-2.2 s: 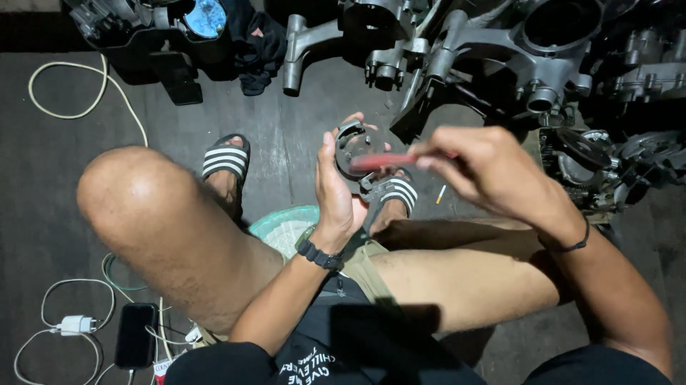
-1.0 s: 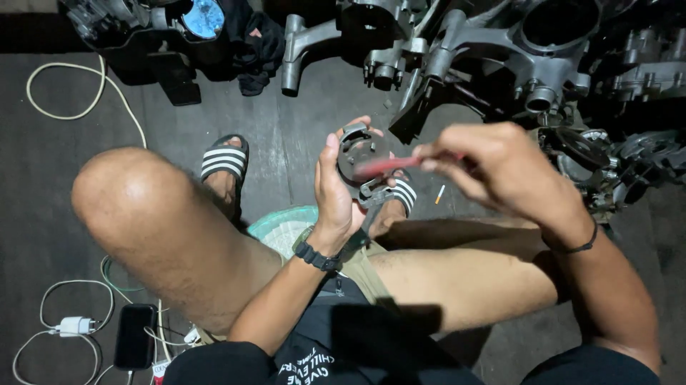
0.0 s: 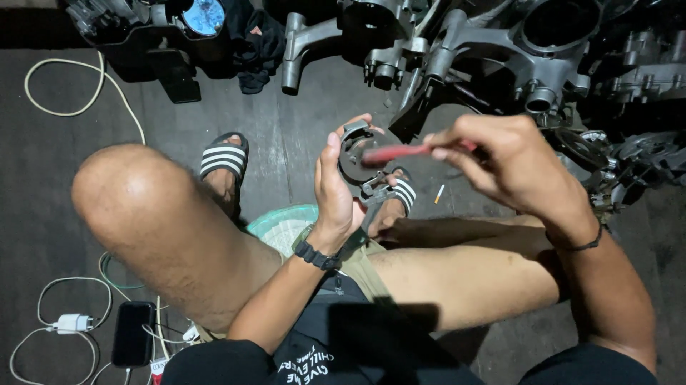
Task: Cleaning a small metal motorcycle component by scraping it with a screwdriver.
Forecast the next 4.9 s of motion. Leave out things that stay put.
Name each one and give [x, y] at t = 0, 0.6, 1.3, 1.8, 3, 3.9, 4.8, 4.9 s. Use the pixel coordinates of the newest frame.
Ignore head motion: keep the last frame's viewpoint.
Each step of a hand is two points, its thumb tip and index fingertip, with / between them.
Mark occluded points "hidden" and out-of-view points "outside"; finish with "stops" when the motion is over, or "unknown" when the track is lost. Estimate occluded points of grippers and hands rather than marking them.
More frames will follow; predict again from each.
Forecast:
small round metal component: [364, 160] [363, 160] [367, 163] [366, 164] [368, 162] [374, 172] stops
red-handled brush tool: [414, 151] [408, 169] [421, 155] [410, 168] [416, 161] [411, 131] [408, 150] [399, 159]
left hand: [332, 138]/[364, 118] [330, 138]/[363, 119] [337, 142]/[371, 121] [334, 140]/[368, 120] [336, 139]/[372, 120] [345, 138]/[395, 142] [352, 140]/[394, 132] [347, 139]/[391, 130]
right hand: [442, 156]/[444, 149] [428, 173]/[426, 164] [435, 153]/[450, 144] [420, 166]/[435, 155] [424, 154]/[443, 146] [421, 157]/[401, 108] [406, 180]/[411, 150] [403, 178]/[404, 149]

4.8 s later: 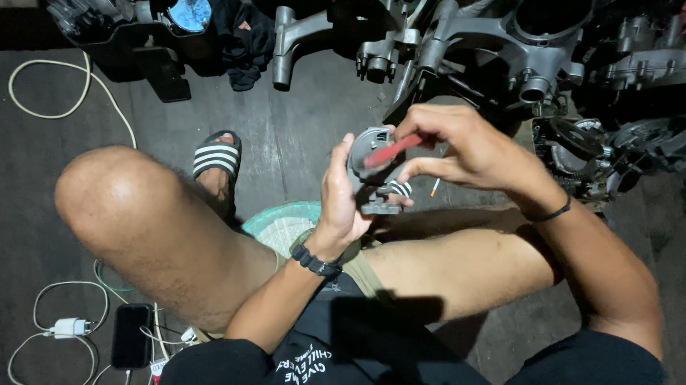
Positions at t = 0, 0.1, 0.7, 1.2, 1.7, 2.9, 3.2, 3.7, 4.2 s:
small round metal component: [372, 169] [369, 165] [370, 166] [357, 155] [360, 154] [363, 158] [368, 159] [373, 160] [376, 163]
red-handled brush tool: [402, 147] [394, 156] [406, 147] [420, 133] [406, 150] [422, 135] [421, 136] [403, 160] [407, 155]
left hand: [346, 138]/[388, 128] [341, 137]/[385, 126] [341, 137]/[385, 137] [323, 131]/[360, 110] [326, 135]/[361, 112] [333, 136]/[365, 117] [337, 139]/[369, 118] [343, 140]/[375, 118] [347, 141]/[378, 123]
right hand: [401, 177]/[405, 146] [398, 176]/[398, 146] [407, 171]/[388, 131] [432, 130]/[453, 122] [407, 152]/[434, 136] [433, 133]/[452, 117] [429, 133]/[448, 118] [398, 159]/[432, 142] [406, 147]/[438, 132]

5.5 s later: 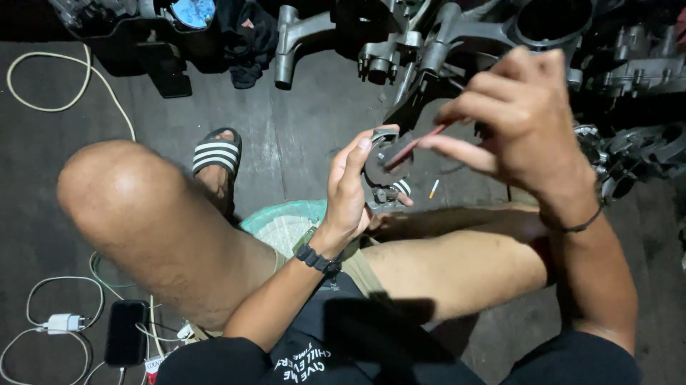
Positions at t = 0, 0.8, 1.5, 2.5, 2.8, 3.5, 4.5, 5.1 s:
small round metal component: [384, 166] [381, 168] [370, 158] [377, 166] [376, 166] [356, 152] [362, 160] [361, 160]
red-handled brush tool: [419, 143] [413, 154] [418, 145] [413, 147] [417, 142] [401, 157] [397, 156] [401, 143]
left hand: [365, 141]/[396, 130] [361, 140]/[392, 128] [343, 138]/[371, 116] [358, 142]/[388, 124] [360, 142]/[387, 125] [320, 137]/[352, 113] [328, 159]/[353, 113] [334, 151]/[354, 116]
right hand: [417, 140]/[446, 117] [404, 154]/[435, 128] [419, 142]/[456, 129] [414, 147]/[448, 130] [421, 130]/[453, 124] [404, 159]/[433, 147] [409, 157]/[422, 150] [413, 139]/[422, 126]

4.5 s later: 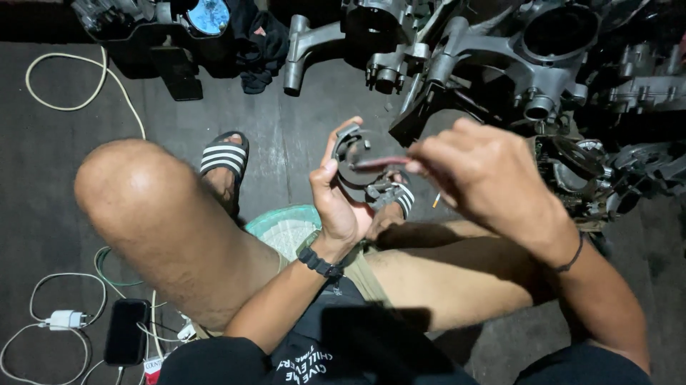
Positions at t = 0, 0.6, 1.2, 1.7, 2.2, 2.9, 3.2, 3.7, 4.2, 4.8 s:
red-handled brush tool: [399, 161] [403, 149] [417, 134] [420, 135] [415, 139] [400, 157] [400, 159] [395, 159] [402, 160] [414, 145]
left hand: [331, 163]/[356, 118] [337, 155]/[357, 121] [347, 163]/[363, 121] [361, 171]/[376, 127] [362, 170]/[376, 130] [353, 168]/[370, 126] [350, 164]/[369, 123] [352, 163]/[371, 124] [352, 163]/[371, 124] [346, 161]/[366, 124]
right hand: [411, 162]/[424, 156] [415, 145]/[424, 132] [430, 127]/[443, 122] [430, 128]/[437, 122] [426, 130]/[435, 127] [410, 153]/[422, 144] [409, 155]/[422, 147] [399, 149]/[416, 145] [406, 151]/[426, 150] [423, 136]/[447, 140]

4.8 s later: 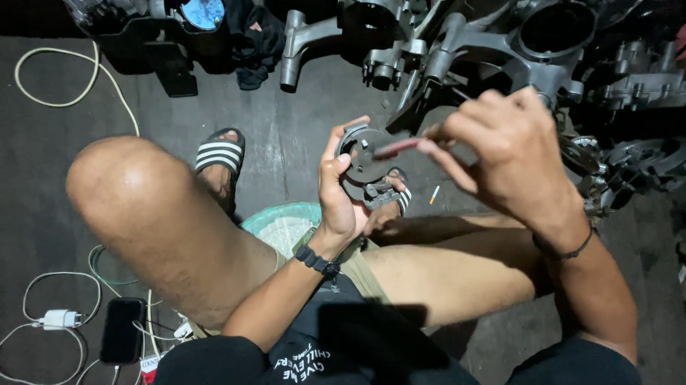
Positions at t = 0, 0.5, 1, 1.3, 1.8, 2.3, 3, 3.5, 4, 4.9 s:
small round metal component: [366, 160] [366, 163] [366, 163] [367, 165] [368, 163] [368, 163] [373, 168] stops
red-handled brush tool: [414, 142] [416, 145] [416, 144] [419, 140] [417, 146] [414, 153] [408, 177] [407, 165] [413, 147] [409, 157]
left hand: [345, 158]/[366, 120] [346, 159]/[366, 121] [347, 160]/[369, 122] [349, 160]/[371, 121] [349, 159]/[371, 123] [348, 160]/[373, 123] [352, 161]/[376, 127] [352, 163]/[376, 127] [357, 164]/[379, 125] [359, 166]/[381, 129]
right hand: [423, 133]/[447, 138] [425, 139]/[446, 139] [426, 136]/[445, 138] [429, 133]/[448, 134] [425, 143]/[443, 138] [422, 148]/[441, 145] [420, 179]/[430, 170] [421, 165]/[436, 156] [424, 141]/[448, 144] [419, 155]/[446, 149]

